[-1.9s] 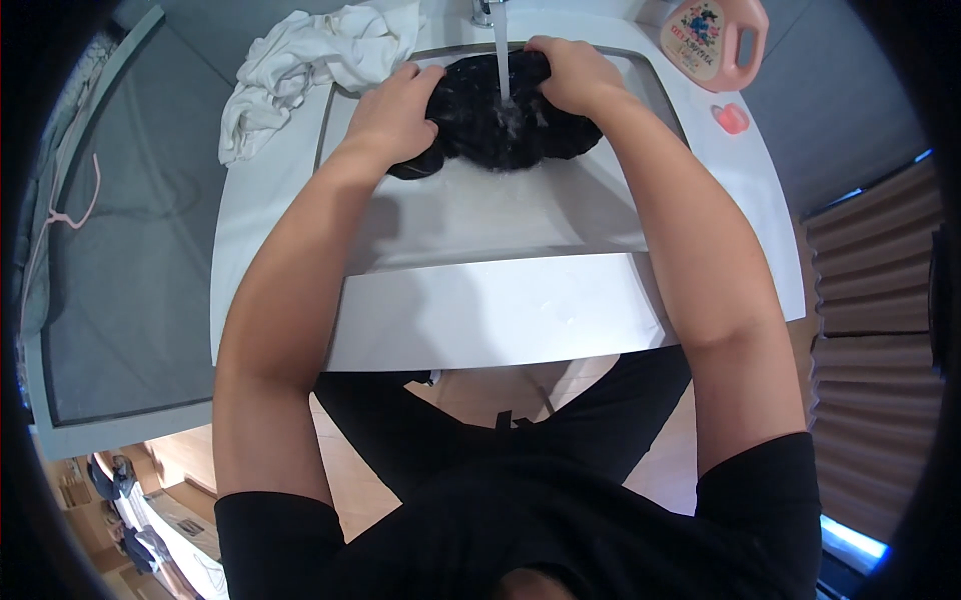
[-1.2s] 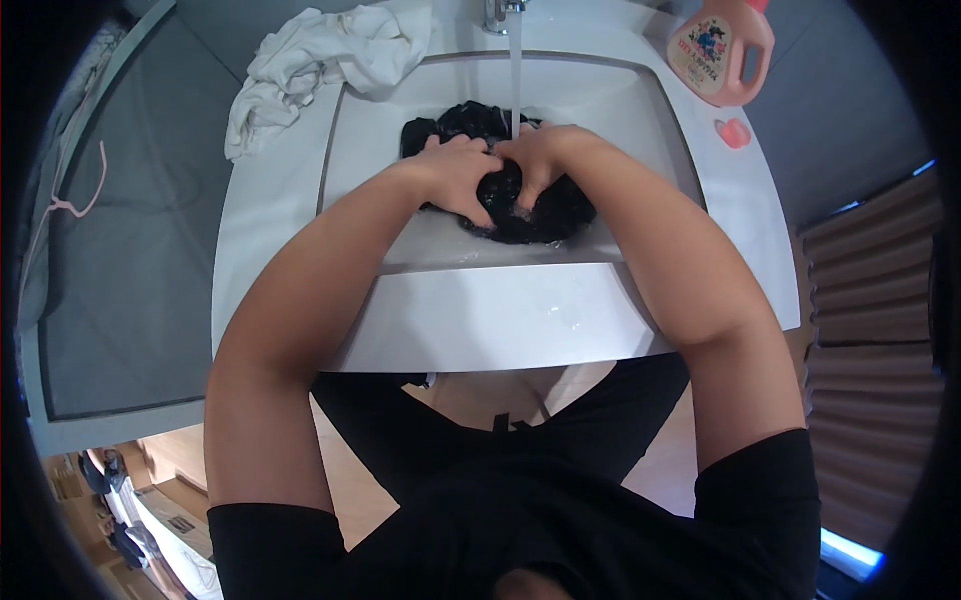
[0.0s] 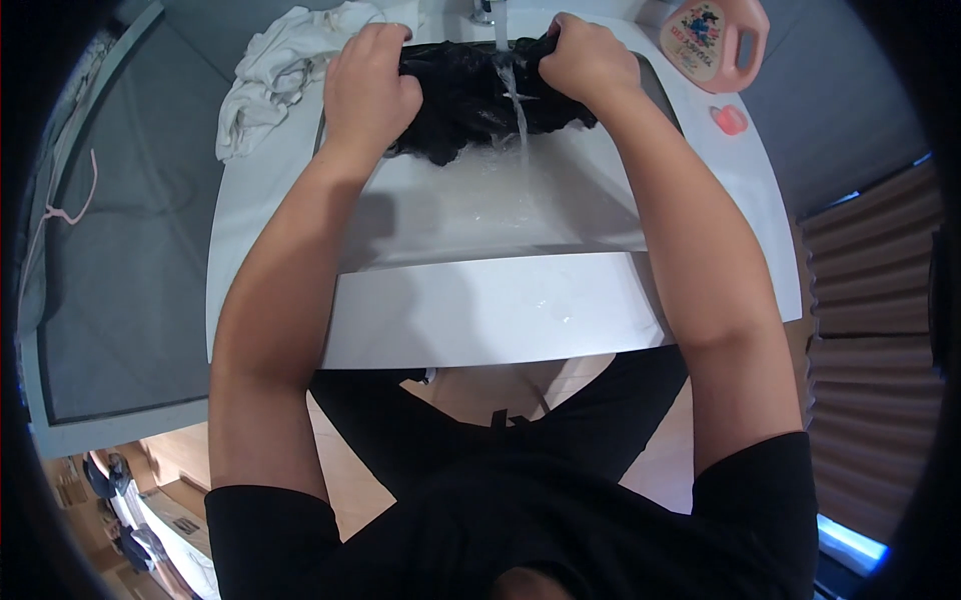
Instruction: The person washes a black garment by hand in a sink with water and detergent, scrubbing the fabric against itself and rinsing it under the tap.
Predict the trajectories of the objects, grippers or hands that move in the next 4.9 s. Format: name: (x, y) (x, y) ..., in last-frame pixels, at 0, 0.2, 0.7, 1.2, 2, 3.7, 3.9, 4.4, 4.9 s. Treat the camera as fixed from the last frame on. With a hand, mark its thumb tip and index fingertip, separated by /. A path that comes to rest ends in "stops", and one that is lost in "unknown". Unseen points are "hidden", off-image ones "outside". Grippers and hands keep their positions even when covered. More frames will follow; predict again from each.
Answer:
black garment: (478, 96) (497, 138) (496, 147) (523, 133) (495, 152) (476, 143) (474, 145) (493, 140) (508, 149)
left hand: (397, 72)/(408, 42) (424, 126)/(452, 108) (485, 199)/(496, 136) (511, 128)/(498, 113) (466, 209)/(486, 160) outside outside (484, 164)/(494, 111) (502, 137)/(507, 116)
right hand: (556, 59)/(558, 38) (549, 98)/(559, 76) (514, 189)/(513, 129) (539, 123)/(537, 94) (540, 149)/(504, 107) (525, 135)/(506, 101) (525, 135)/(507, 101) (515, 157)/(490, 101) (532, 149)/(515, 88)

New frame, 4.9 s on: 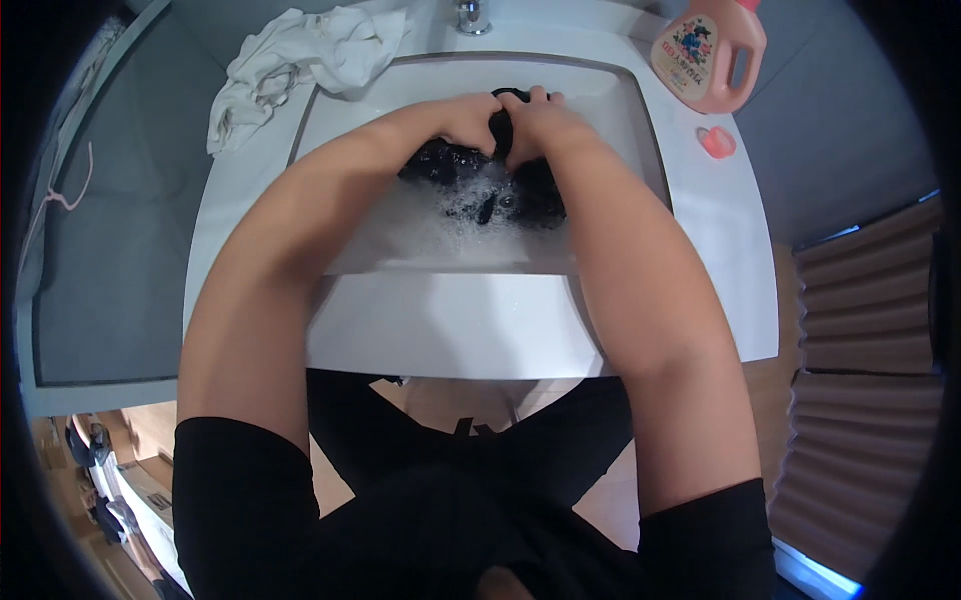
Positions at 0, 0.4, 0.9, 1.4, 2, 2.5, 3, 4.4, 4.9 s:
black garment: (493, 159) (456, 141) (458, 158) (459, 168) (460, 140) (460, 163) (456, 154) (481, 117) (478, 167)
left hand: (487, 147)/(496, 126) (372, 114)/(385, 102) (412, 200)/(413, 148) (426, 224)/(458, 147) (413, 176)/(430, 124) (415, 186)/(428, 160) (427, 217)/(426, 155) (415, 94)/(431, 65) (436, 175)/(450, 132)
right hand: (515, 161)/(505, 98) (543, 102)/(538, 99) (513, 133)/(492, 97) (494, 197)/(477, 136) (501, 126)/(489, 103) (516, 180)/(481, 136) (484, 165)/(470, 118) (548, 56)/(537, 22) (498, 192)/(478, 123)

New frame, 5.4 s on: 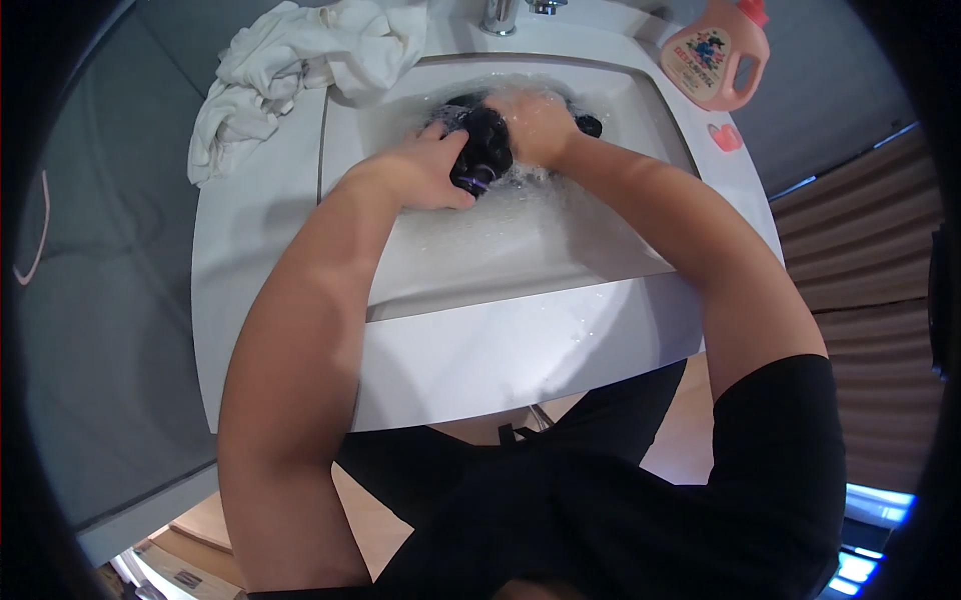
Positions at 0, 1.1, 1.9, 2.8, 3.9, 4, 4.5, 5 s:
black garment: (485, 141) (534, 138) (501, 147) (504, 173) (505, 165) (502, 173) (515, 167) (508, 149)
left hand: (457, 204)/(450, 136) (430, 139)/(436, 120) (426, 149)/(424, 137) (452, 182)/(475, 137) (427, 249)/(484, 184) (450, 238)/(504, 162) (476, 137)/(498, 110) (439, 169)/(475, 135)
right hand: (500, 148)/(480, 103) (584, 105)/(566, 73) (563, 99)/(546, 84) (523, 212)/(515, 115) (546, 145)/(525, 114) (538, 171)/(508, 119) (538, 195)/(517, 107) (584, 111)/(580, 97)

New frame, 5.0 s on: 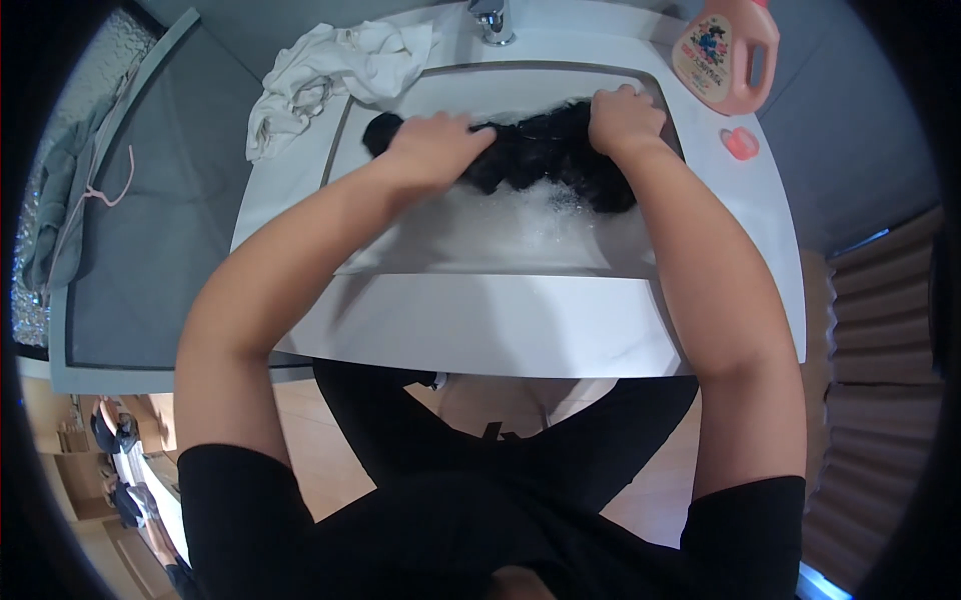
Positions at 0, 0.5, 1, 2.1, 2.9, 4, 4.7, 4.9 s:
black garment: (520, 153) (491, 172) (531, 163) (534, 160) (529, 158) (551, 159) (504, 174) (519, 165)
left hand: (446, 167)/(486, 138) (473, 243)/(498, 158) (503, 148)/(521, 127) (499, 200)/(531, 147) (477, 156)/(500, 132) (519, 150)/(524, 138) (441, 239)/(480, 196) (483, 207)/(505, 162)
right hand: (604, 119)/(606, 106) (547, 199)/(523, 133) (547, 203)/(542, 130) (566, 186)/(545, 131) (575, 170)/(568, 127) (569, 163)/(564, 125) (575, 172)/(548, 144) (574, 181)/(547, 139)

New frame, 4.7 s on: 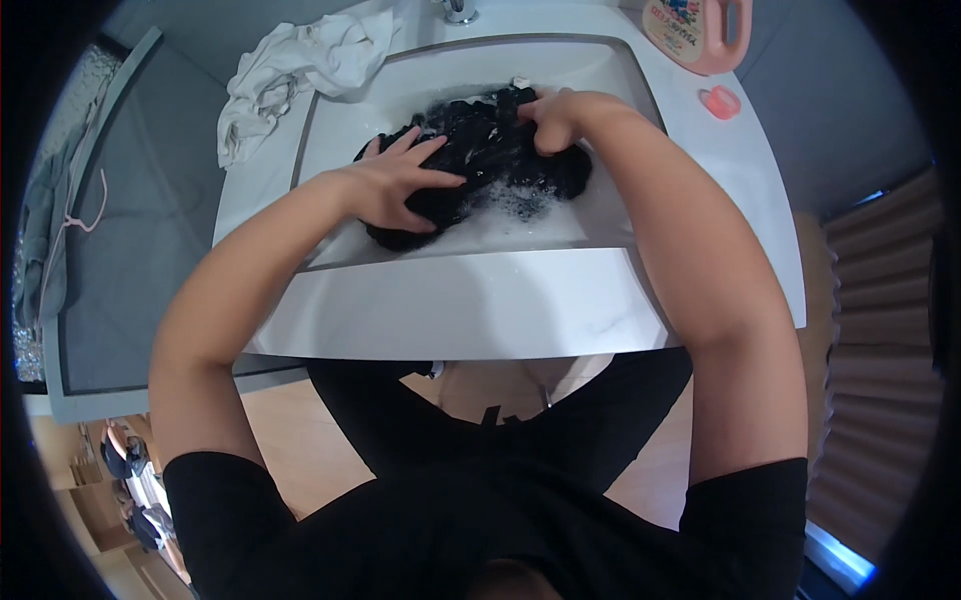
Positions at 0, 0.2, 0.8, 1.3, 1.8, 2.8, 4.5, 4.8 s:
black garment: (478, 154) (493, 144) (498, 142) (474, 144) (514, 112) (483, 136) (497, 139) (515, 130)
left hand: (418, 226)/(454, 179) (459, 190)/(478, 142) (469, 138)/(486, 118) (425, 222)/(480, 184) (505, 141)/(508, 115) (455, 204)/(489, 161) (469, 157)/(506, 113) (488, 133)/(499, 103)
right hand: (550, 146)/(521, 120) (549, 155)/(520, 116) (560, 123)/(544, 104) (542, 146)/(529, 107) (547, 136)/(541, 91) (551, 163)/(533, 110) (545, 171)/(524, 106) (549, 148)/(536, 102)

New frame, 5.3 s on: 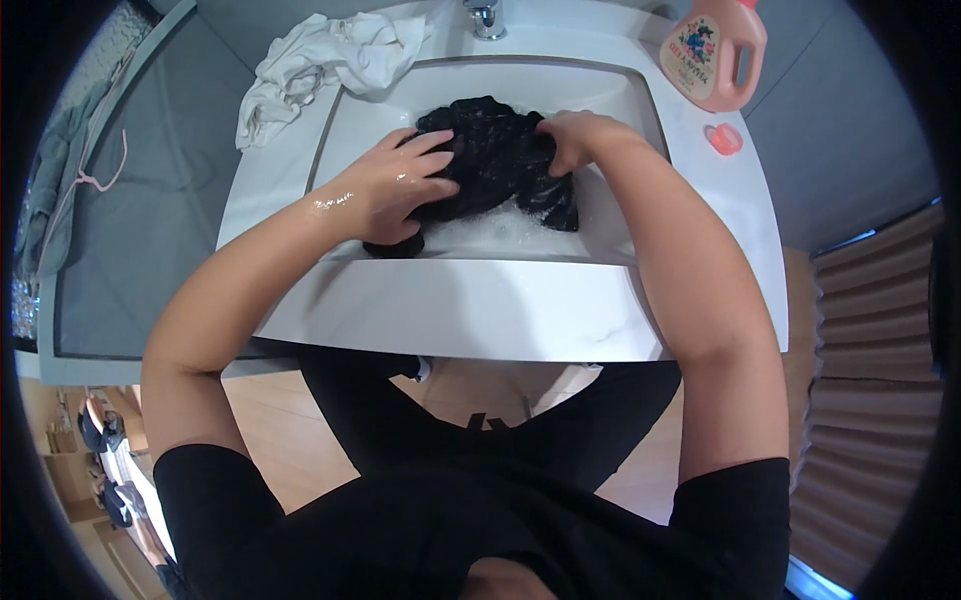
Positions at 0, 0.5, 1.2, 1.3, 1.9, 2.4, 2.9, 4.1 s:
black garment: (485, 160) (511, 153) (500, 153) (484, 154) (507, 158) (518, 157) (483, 165) (474, 162)
left hand: (404, 215)/(449, 188) (470, 176)/(505, 142) (422, 183)/(460, 148) (403, 210)/(452, 174) (489, 169)/(511, 140) (485, 160)/(504, 140) (455, 229)/(477, 187) (422, 229)/(462, 196)
right hand: (557, 174)/(543, 131) (549, 190)/(528, 122) (548, 182)/(552, 143) (546, 185)/(543, 140) (548, 189)/(525, 113) (556, 169)/(539, 119) (545, 189)/(520, 123) (542, 190)/(512, 125)

